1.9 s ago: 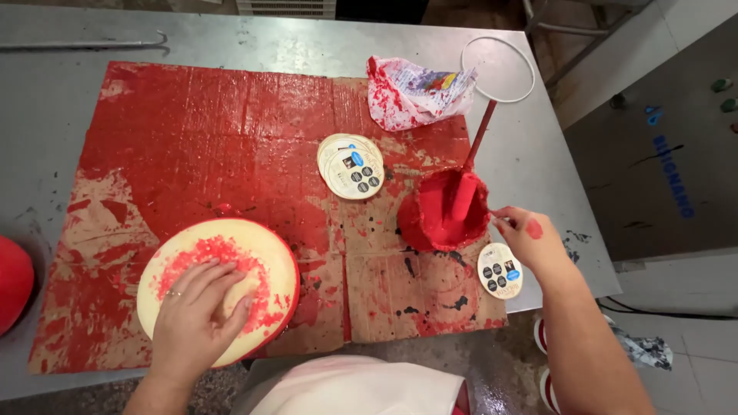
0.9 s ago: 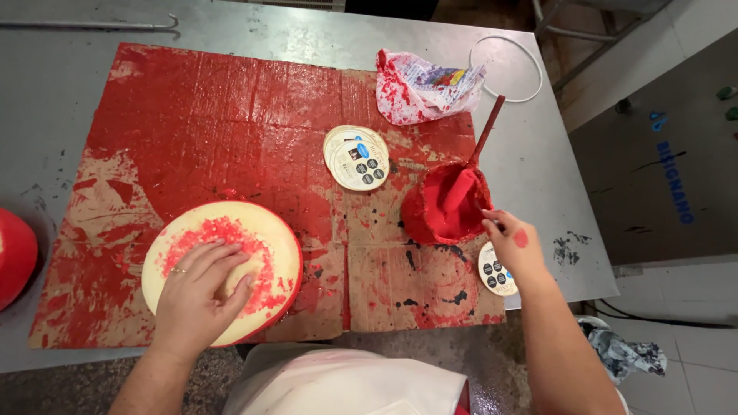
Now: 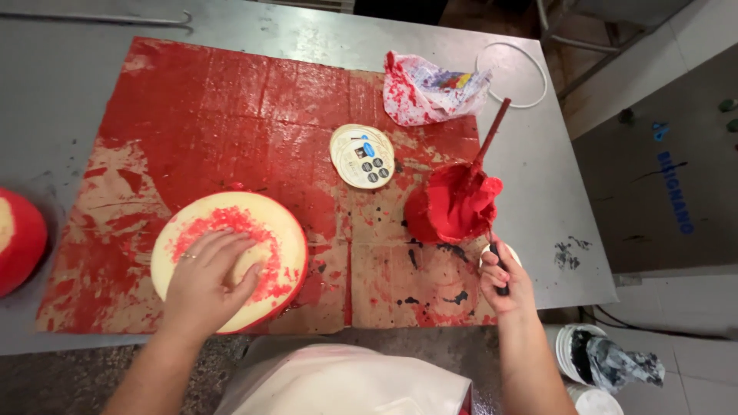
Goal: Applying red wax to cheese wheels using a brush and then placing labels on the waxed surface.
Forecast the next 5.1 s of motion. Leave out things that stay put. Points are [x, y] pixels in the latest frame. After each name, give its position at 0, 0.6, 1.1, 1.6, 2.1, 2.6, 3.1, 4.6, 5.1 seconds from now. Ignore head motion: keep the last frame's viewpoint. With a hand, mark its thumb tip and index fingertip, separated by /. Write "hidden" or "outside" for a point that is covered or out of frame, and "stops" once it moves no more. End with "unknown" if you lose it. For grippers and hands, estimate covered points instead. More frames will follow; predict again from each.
small paint roller with black handle: [485, 199] [296, 220] [298, 229] [290, 204] [261, 188] [310, 230] [307, 241] [255, 195] [280, 221]
left hand: [258, 268]/[254, 243] [177, 345]/[146, 326] [137, 369]/[112, 347] [191, 244]/[162, 221] [182, 239]/[174, 236] [164, 259]/[154, 263] [162, 277]/[154, 286] [186, 309]/[188, 323] [194, 305]/[183, 314]
right hand: [500, 245]/[490, 234] [347, 249]/[335, 243] [347, 253]/[342, 248] [338, 226]/[333, 220] [311, 211]/[305, 206] [356, 254]/[349, 250] [352, 270]/[345, 262] [311, 219]/[301, 205] [334, 231]/[328, 221]

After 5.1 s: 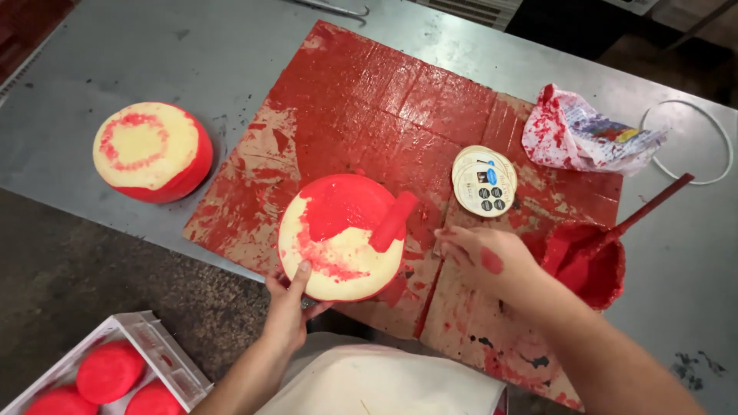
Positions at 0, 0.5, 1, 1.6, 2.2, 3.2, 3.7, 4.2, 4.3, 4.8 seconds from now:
small paint roller with black handle: [397, 218] [383, 210] [401, 193] [368, 194] [389, 196] [415, 261] [413, 214] [420, 226] [417, 214] [382, 212]
left hand: [303, 264]/[288, 267] [303, 261]/[289, 251] [325, 274]/[323, 268] [334, 285]/[326, 272] [334, 286]/[320, 272] [338, 297]/[344, 291] [321, 301]/[319, 282] [269, 267]/[280, 251] [264, 235]/[273, 234] [261, 223]/[289, 240]
right hand: [445, 246]/[440, 235] [429, 245]/[422, 227] [436, 230]/[426, 224] [412, 279]/[403, 216] [429, 239]/[424, 221] [445, 318]/[443, 295] [434, 267]/[430, 261] [432, 281]/[431, 271] [434, 268]/[430, 256] [413, 275]/[404, 240]

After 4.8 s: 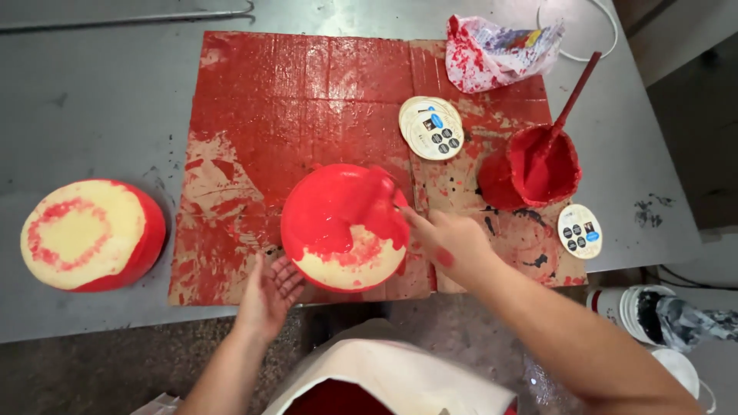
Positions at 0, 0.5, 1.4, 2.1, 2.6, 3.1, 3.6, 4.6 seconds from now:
small paint roller with black handle: [370, 191] [397, 219] [375, 167] [325, 165] [425, 217] [443, 180] [354, 119] [382, 202]
left hand: [256, 253]/[289, 257] [244, 291]/[270, 290] [268, 276]/[284, 281] [261, 250]/[285, 257] [240, 190]/[274, 200] [244, 180]/[287, 193] [232, 269]/[282, 267] [236, 266]/[281, 269]
right hand: [422, 235]/[401, 207] [479, 255]/[443, 227] [412, 209]/[410, 199] [367, 207]/[371, 200] [450, 273]/[453, 265] [435, 228]/[430, 224] [386, 158]/[380, 162] [431, 254]/[414, 227]

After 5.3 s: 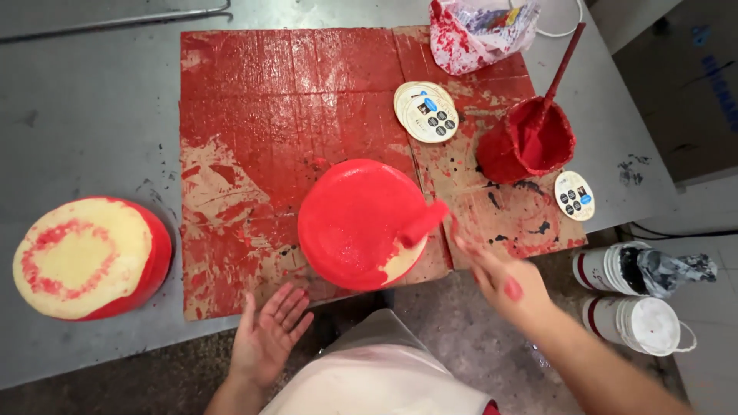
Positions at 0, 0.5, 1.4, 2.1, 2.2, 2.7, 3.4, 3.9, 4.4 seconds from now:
small paint roller with black handle: [428, 220] [434, 201] [437, 260] [388, 253] [414, 245] [419, 248] [425, 249] [413, 257] [383, 240]
left hand: [247, 294]/[291, 285] [254, 296]/[298, 291] [289, 309]/[315, 300] [316, 340]/[335, 325] [320, 342]/[339, 329] [330, 353]/[346, 338] [347, 350]/[362, 334] [350, 344]/[363, 330] [340, 340]/[354, 328]
right hand: [472, 268]/[460, 240] [463, 254]/[456, 229] [488, 286]/[487, 279] [453, 278]/[431, 263] [477, 251]/[466, 251] [489, 246]/[480, 252] [492, 254]/[476, 245] [475, 263]/[459, 256] [442, 236]/[424, 236]

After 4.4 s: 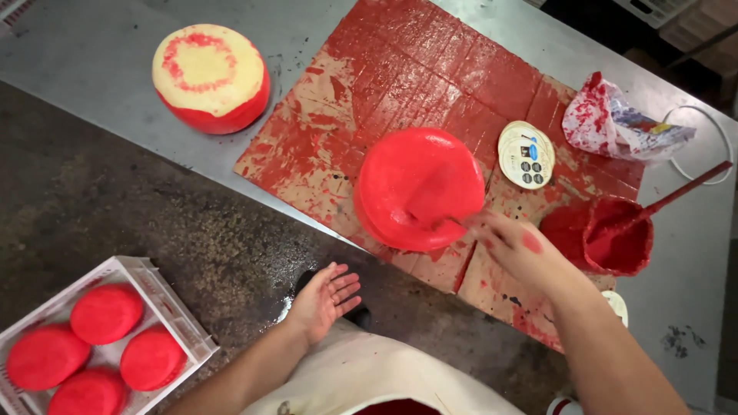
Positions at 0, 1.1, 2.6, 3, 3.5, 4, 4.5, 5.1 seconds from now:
small paint roller with black handle: [429, 203] [490, 208] [399, 196] [481, 247] [420, 176] [626, 249] [584, 256] [601, 250]
left hand: [332, 265]/[346, 268] [338, 240]/[349, 245] [313, 225]/[318, 234] [311, 219]/[316, 229] [330, 211]/[338, 221] [328, 221]/[341, 231] [318, 243]/[327, 256] [300, 253]/[309, 261]
right hand: [481, 230]/[464, 225] [498, 256]/[488, 245] [420, 231]/[403, 225] [513, 308]/[488, 296] [462, 222]/[454, 199] [611, 294]/[596, 292] [553, 286]/[540, 286] [519, 191]/[537, 164]

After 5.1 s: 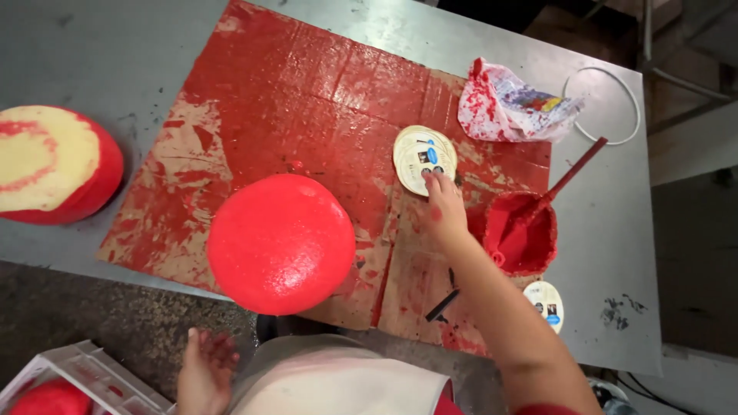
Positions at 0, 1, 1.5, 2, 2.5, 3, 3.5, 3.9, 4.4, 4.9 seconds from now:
round paper cheese label: [427, 161] [428, 161] [423, 164] [263, 248] [279, 243] [279, 243] [270, 246] stops
left hand: [191, 331]/[208, 334] [177, 341]/[194, 343] [177, 346]/[187, 346] [183, 337]/[190, 342] [177, 338]/[184, 343] [170, 335]/[180, 338] [166, 328]/[173, 336] [163, 315]/[171, 320] [162, 298]/[172, 303] [172, 285]/[201, 289]
right hand: [414, 207]/[425, 175] [424, 188]/[423, 173] [421, 174]/[418, 161] [303, 284]/[296, 280] [305, 259]/[301, 226] [289, 264]/[285, 217] [275, 268]/[276, 227] [301, 224]/[292, 194] [257, 244]/[250, 223] [248, 260]/[235, 235]

